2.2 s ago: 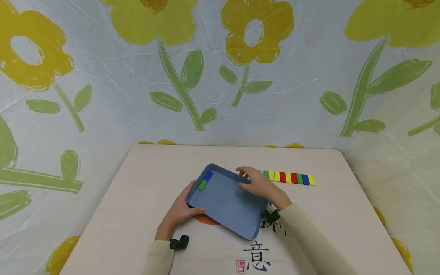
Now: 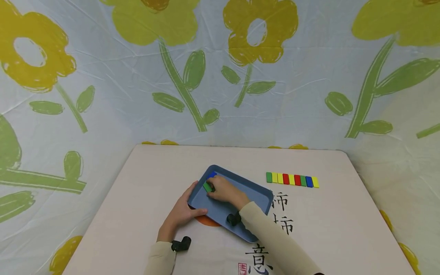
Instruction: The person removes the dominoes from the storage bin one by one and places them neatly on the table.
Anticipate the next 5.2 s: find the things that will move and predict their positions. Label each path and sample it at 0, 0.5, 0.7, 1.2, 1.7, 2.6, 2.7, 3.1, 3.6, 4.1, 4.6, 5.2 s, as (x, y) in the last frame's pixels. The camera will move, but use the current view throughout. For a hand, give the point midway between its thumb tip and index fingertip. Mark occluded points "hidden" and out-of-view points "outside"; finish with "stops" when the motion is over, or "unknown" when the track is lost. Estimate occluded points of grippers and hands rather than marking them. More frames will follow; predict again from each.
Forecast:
green domino: (207, 187) (207, 187) (208, 187) (217, 185) (235, 182) (284, 181) (291, 181) (311, 181) (322, 182) stops
right hand: (207, 189) (206, 189) (206, 189) (215, 186) (234, 184) (285, 182) (291, 182) (311, 183) (323, 184) (322, 185) stops

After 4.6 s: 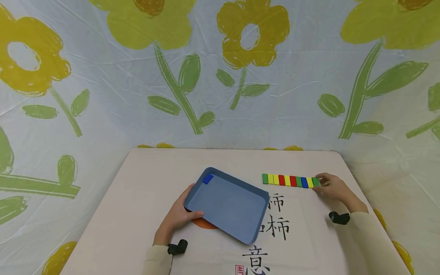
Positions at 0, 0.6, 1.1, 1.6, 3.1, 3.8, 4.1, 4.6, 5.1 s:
right hand: (317, 185) (314, 186) (316, 186) (318, 184) (223, 184) (212, 182) (210, 182) stops

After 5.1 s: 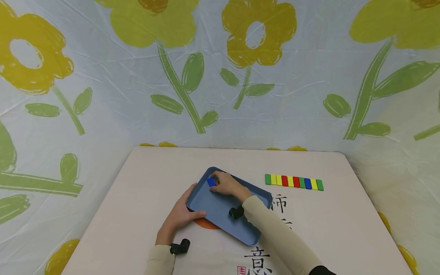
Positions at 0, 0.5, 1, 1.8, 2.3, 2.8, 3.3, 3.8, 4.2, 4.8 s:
blue domino: (212, 182) (212, 183) (216, 182) (250, 174) (272, 173) (297, 177) (314, 181) (323, 183) (327, 183) (327, 185)
right hand: (210, 184) (211, 184) (215, 184) (250, 176) (273, 174) (299, 179) (314, 183) (324, 186) (329, 185) (329, 187)

